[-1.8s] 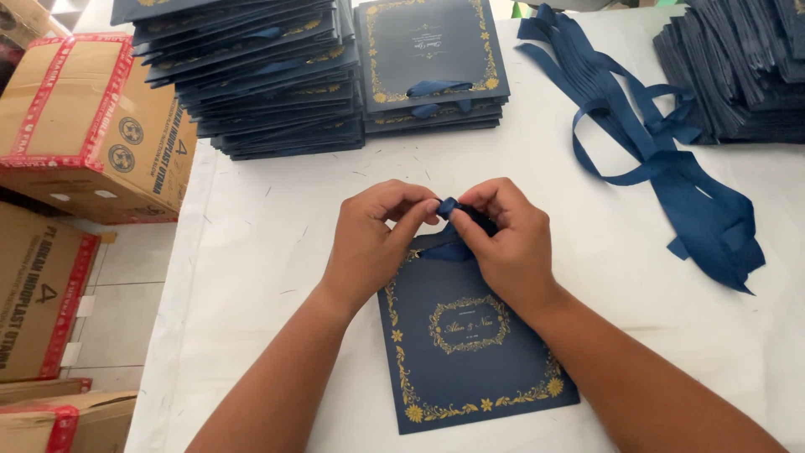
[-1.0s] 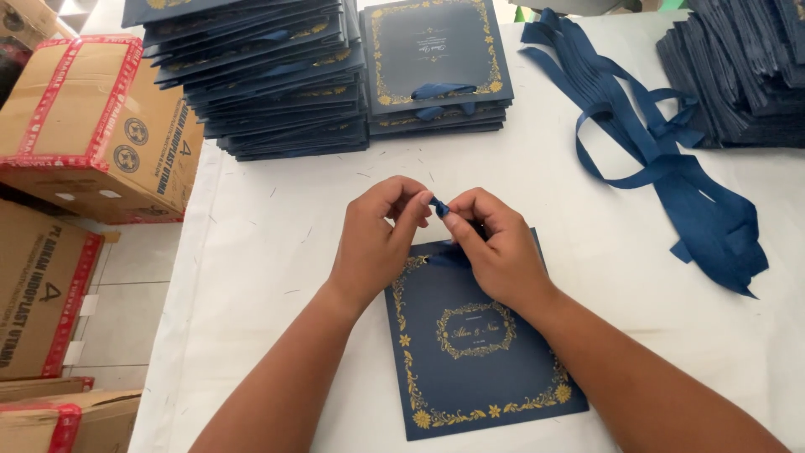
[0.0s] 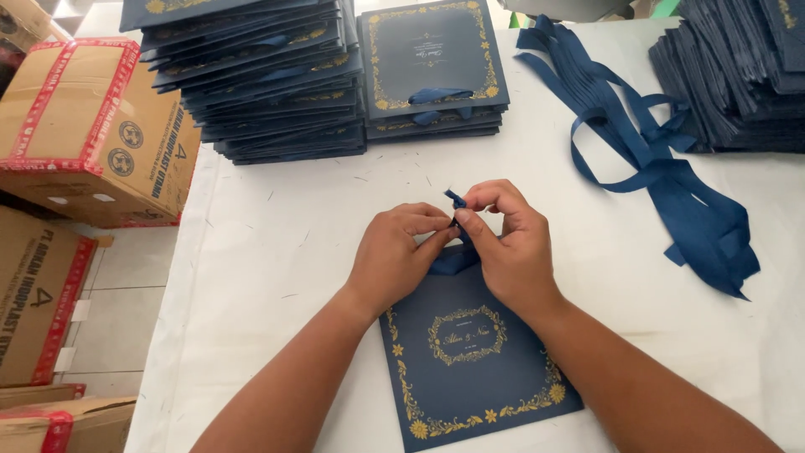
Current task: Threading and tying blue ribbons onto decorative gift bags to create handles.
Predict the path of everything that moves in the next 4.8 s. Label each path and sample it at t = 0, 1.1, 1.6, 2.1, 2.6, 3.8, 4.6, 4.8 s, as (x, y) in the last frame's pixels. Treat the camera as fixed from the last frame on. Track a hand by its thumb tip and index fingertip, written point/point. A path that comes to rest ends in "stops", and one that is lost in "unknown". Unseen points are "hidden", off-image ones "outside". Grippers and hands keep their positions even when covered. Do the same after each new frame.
navy gift bag with gold floral border: (470, 337) (461, 338) (493, 336) (588, 396) (568, 400) (518, 273) (504, 305) (497, 324)
blue satin ribbon: (458, 232) (455, 245) (507, 213) (705, 411) (562, 421) (512, 302) hidden hidden
blue satin ribbon: hidden hidden hidden hidden hidden hidden (611, 146) (646, 139)
left hand: (453, 231)/(458, 224) (452, 223)/(456, 224) (442, 238)/(448, 246) outside outside (465, 308)/(455, 304) (530, 376)/(525, 296) (476, 383)/(515, 314)
right hand: (461, 206)/(463, 212) (463, 231)/(466, 225) (522, 162)/(535, 161) (773, 375)/(795, 347) outside (578, 330)/(585, 296) (603, 170)/(605, 182) (644, 146)/(635, 144)

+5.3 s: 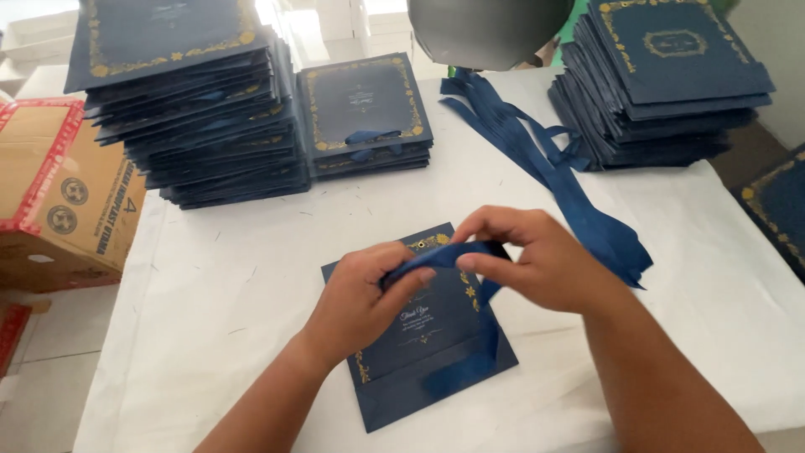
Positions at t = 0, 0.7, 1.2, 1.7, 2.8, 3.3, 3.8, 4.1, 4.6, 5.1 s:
navy gift bag with gold floral border: (419, 327) (419, 327) (419, 327) (419, 327) (419, 327) (419, 327) (419, 327) (419, 327) (420, 321) (417, 365)
blue satin ribbon: (475, 271) (529, 263) (512, 268) (512, 252) (515, 253) (513, 254) (519, 263) (520, 262) (536, 241) (532, 261)
left hand: (435, 276)/(422, 285) (427, 294)/(403, 305) (399, 267)/(393, 240) (403, 275)/(408, 246) (401, 270)/(404, 259) (402, 277)/(406, 270) (393, 276)/(405, 269) (402, 274)/(405, 267) (419, 274)/(406, 232) (385, 277)/(396, 272)
right hand: (460, 265)/(452, 244) (447, 286)/(438, 233) (405, 286)/(408, 242) (420, 270)/(419, 257) (415, 267)/(412, 263) (417, 276)/(412, 274) (416, 269)/(412, 272) (414, 266)/(411, 272) (448, 235)/(448, 238) (414, 277)/(422, 280)

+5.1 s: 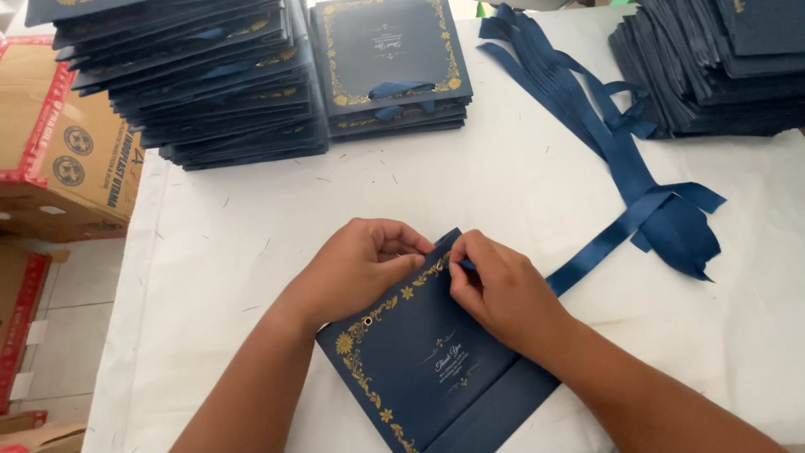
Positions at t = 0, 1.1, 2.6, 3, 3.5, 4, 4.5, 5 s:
navy gift bag with gold floral border: (447, 359) (451, 365) (512, 370) stops
blue satin ribbon: (594, 254) (590, 259) (368, 231) (394, 273) (458, 264) (458, 247) (456, 258) (451, 268)
left hand: (418, 265)/(429, 258) (421, 266)/(435, 245) (242, 157)/(271, 140) (417, 265)/(467, 227) (427, 245)/(429, 198) (424, 247)/(427, 230) (432, 252)/(435, 243) (430, 252)/(434, 239)
right hand: (448, 263)/(457, 267) (438, 286)/(450, 269) (496, 310)/(493, 250) (414, 283)/(392, 248) (440, 275)/(441, 240) (463, 241)/(457, 239) (448, 249)/(446, 242) (448, 251)/(441, 251)

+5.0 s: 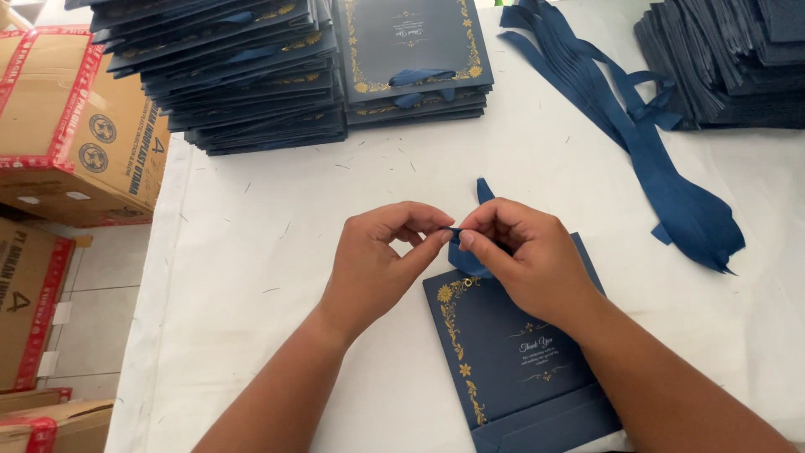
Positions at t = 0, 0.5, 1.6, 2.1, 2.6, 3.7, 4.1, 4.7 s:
blue satin ribbon: (469, 252) (466, 250) (467, 253) (467, 256) (609, 251) (597, 263) (599, 270) (605, 273)
left hand: (448, 236)/(453, 223) (445, 239)/(452, 230) (447, 240)/(452, 230) (451, 237)/(457, 232) (475, 297)/(456, 280) (451, 286)/(483, 299) (464, 309)/(478, 311) (466, 306)/(481, 304)
right hand: (465, 235)/(459, 236) (467, 237)/(462, 234) (460, 240)/(460, 239) (463, 233)/(461, 237) (789, 417)/outside (495, 312)/(501, 317) (487, 327)/(502, 338) (477, 327)/(492, 340)

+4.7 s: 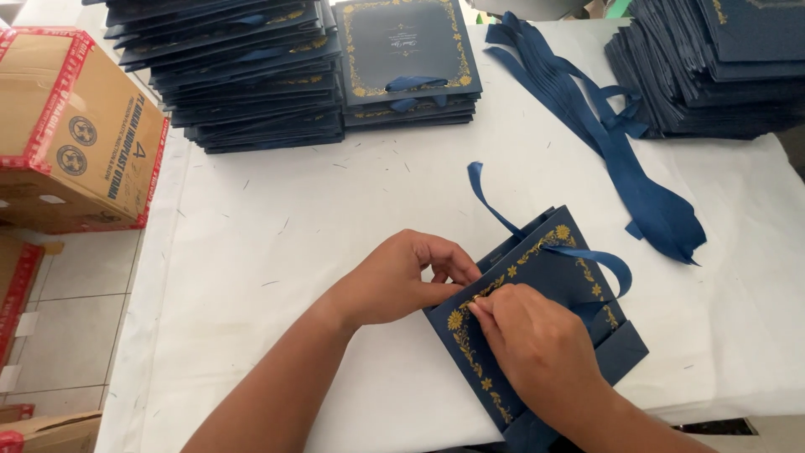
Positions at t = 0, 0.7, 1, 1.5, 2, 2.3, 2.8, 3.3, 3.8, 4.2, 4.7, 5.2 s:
navy gift bag with gold floral border: (536, 330) (521, 333) (514, 328) (505, 359) (510, 358) (494, 350) (484, 347) (468, 330) (467, 332) (473, 335) (476, 347) (469, 339)
blue satin ribbon: (591, 255) (554, 248) (481, 292) (440, 295) (481, 307) (466, 286) (456, 277) (442, 265) (448, 262) (450, 267) (450, 266) (444, 261)
left hand: (466, 290)/(480, 288) (448, 278)/(468, 269) (434, 268)/(460, 240) (368, 194)/(366, 167) (421, 270)/(386, 280) (410, 233)/(398, 245) (410, 228)/(389, 245) (394, 212)/(382, 221) (397, 217)/(385, 231) (398, 218)/(389, 224) (413, 214)/(392, 208) (396, 173)/(399, 168)
right hand: (476, 309)/(491, 322) (465, 353)/(490, 297) (450, 312)/(442, 231) (461, 292)/(454, 272) (482, 254)/(504, 254) (473, 223)/(485, 229) (467, 296)/(511, 265) (481, 260)/(473, 253) (463, 220)/(489, 233) (468, 213)/(478, 224) (479, 191)/(487, 205) (439, 196)/(451, 185)

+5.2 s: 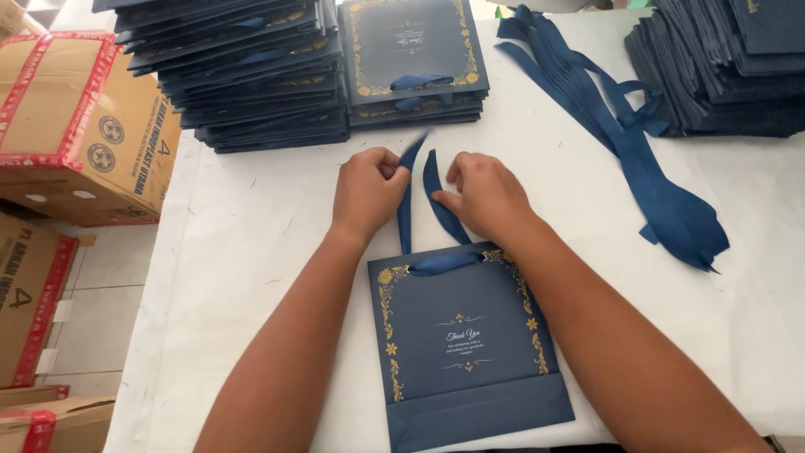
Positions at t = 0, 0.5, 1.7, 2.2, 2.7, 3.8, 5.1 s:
navy gift bag with gold floral border: (465, 342) (465, 336) (465, 336) (465, 336) (465, 336) (459, 333) (447, 279)
blue satin ribbon: (445, 262) (443, 253) (445, 210) (443, 206) (442, 211) (429, 202) (419, 191)
left hand: (396, 172)/(400, 167) (387, 153)/(392, 149) (426, 157)/(426, 158) (407, 160)/(416, 144) (423, 180)/(423, 151) (406, 136)/(420, 139) (400, 184)/(403, 124)
right hand: (440, 195)/(454, 184) (441, 183)/(447, 144) (431, 169)/(427, 168) (429, 171)/(429, 171) (424, 180)/(424, 179) (419, 185)/(424, 171) (416, 173)/(429, 192)

